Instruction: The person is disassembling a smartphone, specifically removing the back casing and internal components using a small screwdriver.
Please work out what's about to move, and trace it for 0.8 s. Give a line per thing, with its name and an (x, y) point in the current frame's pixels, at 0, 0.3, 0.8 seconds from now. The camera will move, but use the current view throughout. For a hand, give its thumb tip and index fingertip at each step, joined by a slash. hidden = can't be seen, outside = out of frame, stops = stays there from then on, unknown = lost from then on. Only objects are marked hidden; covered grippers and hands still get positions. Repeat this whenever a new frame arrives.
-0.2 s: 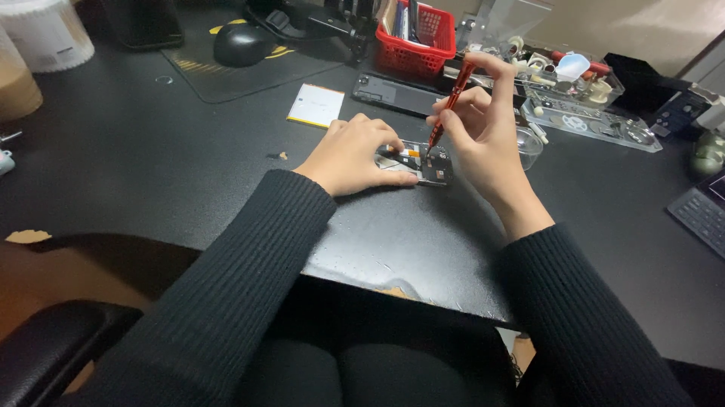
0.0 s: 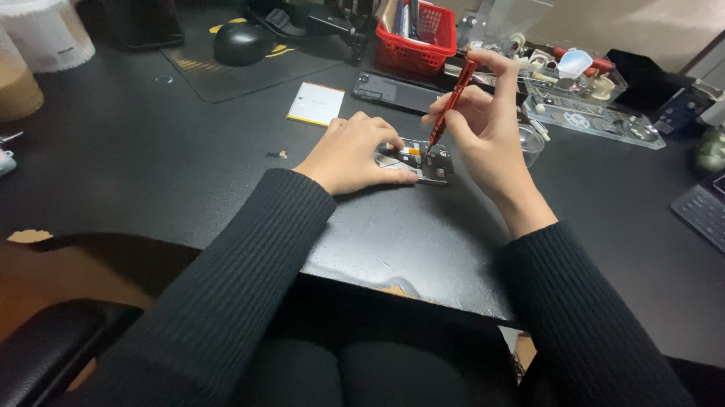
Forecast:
right hand: (450, 109)/(466, 59) (434, 112)/(465, 62) (444, 112)/(456, 61)

